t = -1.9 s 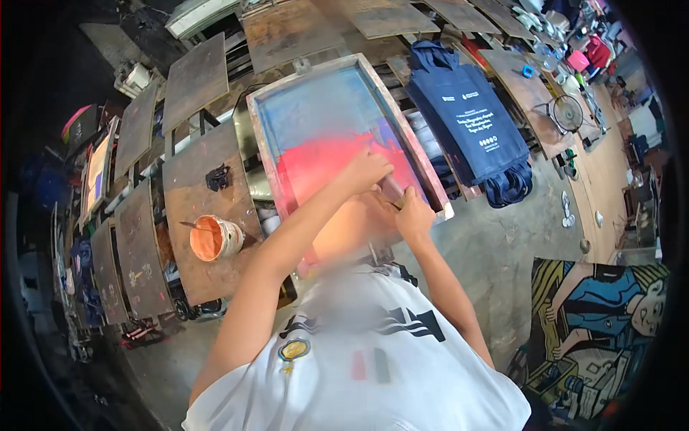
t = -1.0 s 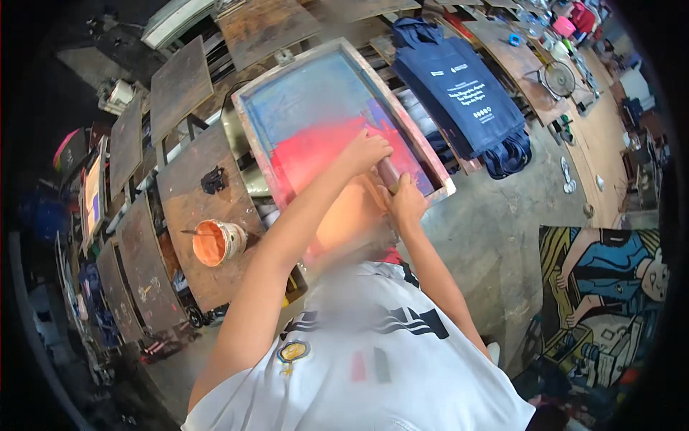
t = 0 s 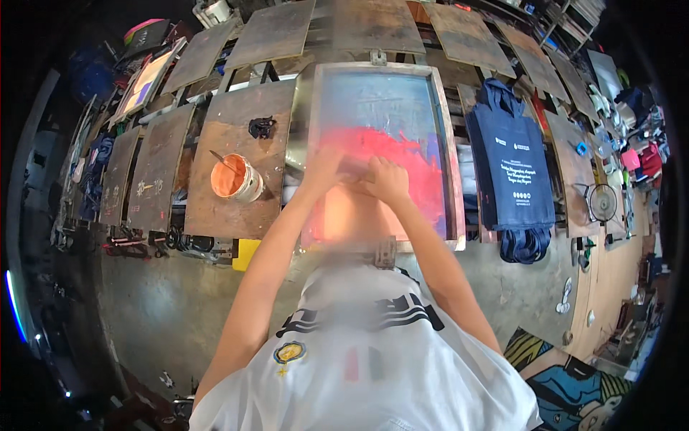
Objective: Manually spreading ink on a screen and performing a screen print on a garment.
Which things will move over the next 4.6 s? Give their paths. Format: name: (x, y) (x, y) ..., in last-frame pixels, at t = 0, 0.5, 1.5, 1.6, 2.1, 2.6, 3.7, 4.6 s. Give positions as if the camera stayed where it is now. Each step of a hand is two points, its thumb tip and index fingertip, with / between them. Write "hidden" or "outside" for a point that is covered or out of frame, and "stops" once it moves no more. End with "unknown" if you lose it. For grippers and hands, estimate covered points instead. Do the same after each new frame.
wooden squeegee: (353, 169) (358, 163) (357, 203) (352, 196) (353, 213) (351, 209) (350, 229) (351, 220)
left hand: (348, 174)/(347, 153) (354, 169)/(354, 149) (339, 214)/(344, 192) (338, 206)/(342, 184) (333, 226)/(337, 208) (334, 222)/(332, 202) (326, 233)/(325, 219) (329, 228)/(329, 215)
right hand: (361, 185)/(373, 168) (372, 171)/(384, 159) (368, 213)/(375, 198) (363, 211)/(372, 189) (363, 229)/(373, 209) (370, 212)/(372, 203) (368, 224)/(370, 222) (370, 227)/(374, 223)

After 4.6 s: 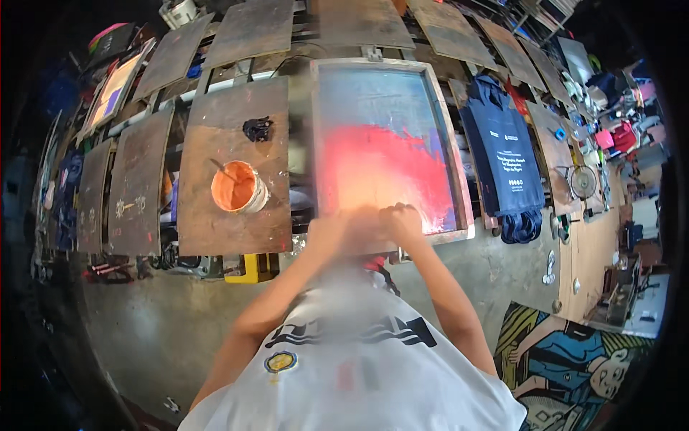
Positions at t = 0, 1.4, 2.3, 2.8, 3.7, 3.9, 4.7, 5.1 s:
wooden squeegee: (364, 221) (360, 159) (355, 149) (369, 230) (365, 226) (364, 222) (363, 219) (358, 200)
left hand: (342, 231)/(340, 218) (345, 158)/(339, 150) (341, 155)/(336, 145) (345, 244)/(347, 228) (344, 237)/(345, 224) (355, 230)/(347, 218) (352, 232)/(345, 213) (348, 211)/(339, 195)
right hand: (383, 226)/(386, 221) (374, 161)/(379, 157) (375, 155)/(376, 152) (388, 231)/(387, 228) (385, 229)/(388, 224) (384, 231)/(389, 219) (385, 231)/(383, 214) (378, 210)/(378, 193)

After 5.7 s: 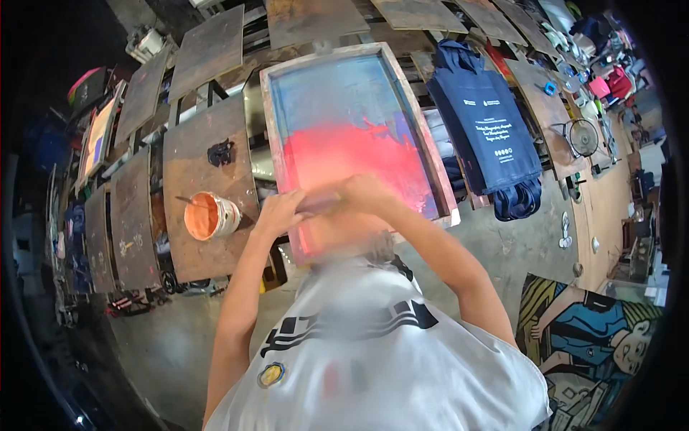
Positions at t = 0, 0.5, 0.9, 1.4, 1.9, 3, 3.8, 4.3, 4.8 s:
wooden squeegee: (320, 203) (396, 191) (338, 188) (373, 184) (320, 182) (333, 209) (338, 234) (329, 183) (336, 223)
left hand: (313, 215)/(304, 199) (377, 186)/(391, 173) (326, 186)/(338, 170) (357, 178)/(372, 165) (311, 194)/(310, 172) (323, 228)/(316, 205) (329, 245)/(320, 233) (315, 193)/(311, 180) (321, 237)/(317, 221)
right hand: (344, 210)/(342, 193) (402, 213)/(412, 203) (348, 210)/(362, 202) (374, 204)/(389, 201) (343, 195)/(345, 176) (359, 221)/(354, 199) (363, 230)/(365, 225) (348, 182)/(351, 174) (358, 219)/(361, 211)

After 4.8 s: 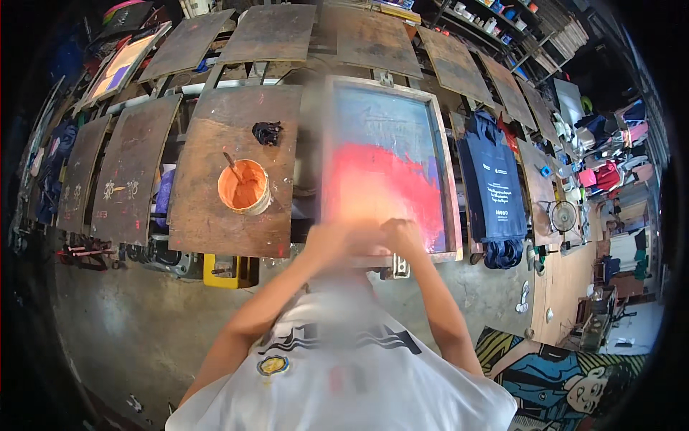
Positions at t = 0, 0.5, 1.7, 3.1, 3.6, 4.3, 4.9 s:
wooden squeegee: (364, 234) (367, 206) (368, 251) (365, 240) (363, 237) (362, 236) (362, 227)
left hand: (351, 242)/(352, 226) (354, 211)/(353, 197) (359, 259)/(355, 245) (349, 252)/(346, 238) (347, 243)/(348, 225) (345, 240)/(344, 225) (351, 236)/(345, 220)
right hand: (381, 236)/(385, 230) (381, 211)/(385, 202) (382, 250)/(385, 243) (380, 252)/(384, 239) (377, 253)/(386, 241) (376, 249)/(383, 235) (376, 235)/(384, 221)

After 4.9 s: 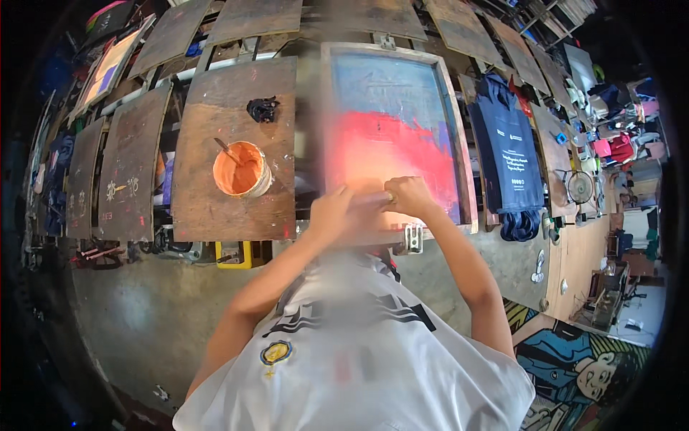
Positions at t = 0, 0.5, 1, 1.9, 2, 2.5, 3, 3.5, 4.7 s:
wooden squeegee: (369, 201) (389, 200) (367, 183) (387, 185) (390, 171) (359, 162) (336, 163) (349, 172) (346, 176)
left hand: (358, 212)/(351, 195) (374, 208)/(370, 190) (350, 195)/(345, 175) (369, 197)/(359, 172) (352, 200)/(339, 179) (338, 220)/(328, 217) (342, 226)/(334, 218) (340, 224)/(334, 219) (324, 214)/(324, 212)
right hand: (385, 209)/(393, 193) (405, 214)/(410, 198) (385, 192)/(384, 180) (392, 207)/(401, 193) (392, 197)/(403, 187) (359, 187)/(369, 178) (326, 186)/(343, 170) (329, 187)/(350, 168) (461, 204)/(472, 192)

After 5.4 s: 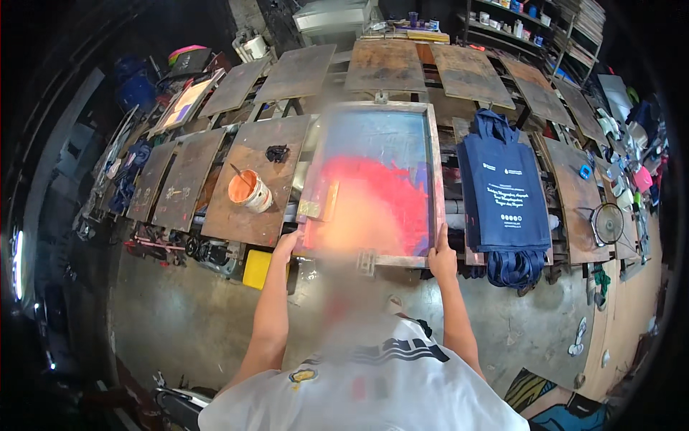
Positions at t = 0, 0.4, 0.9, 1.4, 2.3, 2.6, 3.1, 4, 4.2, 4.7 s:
wooden screen printing frame: (372, 180) (375, 180) (371, 179) (371, 179) (373, 179) (375, 179) (375, 180) (319, 160) (272, 173) (176, 280)
left hand: (302, 231)/(305, 237) (302, 230)/(308, 236) (303, 232)/(308, 239) (303, 233)/(309, 239) (304, 236)/(309, 241) (305, 234)/(313, 239) (299, 225)/(306, 241) (239, 235)/(251, 251) (208, 264)/(225, 271) (181, 357)/(199, 360)
right hand: (434, 251)/(447, 224) (437, 250)/(450, 223) (439, 252)/(450, 224) (440, 253)/(451, 224) (443, 250)/(454, 223) (444, 248)/(457, 222) (435, 241)/(441, 240) (419, 237)/(427, 231) (375, 242)/(387, 232) (251, 283)/(254, 272)

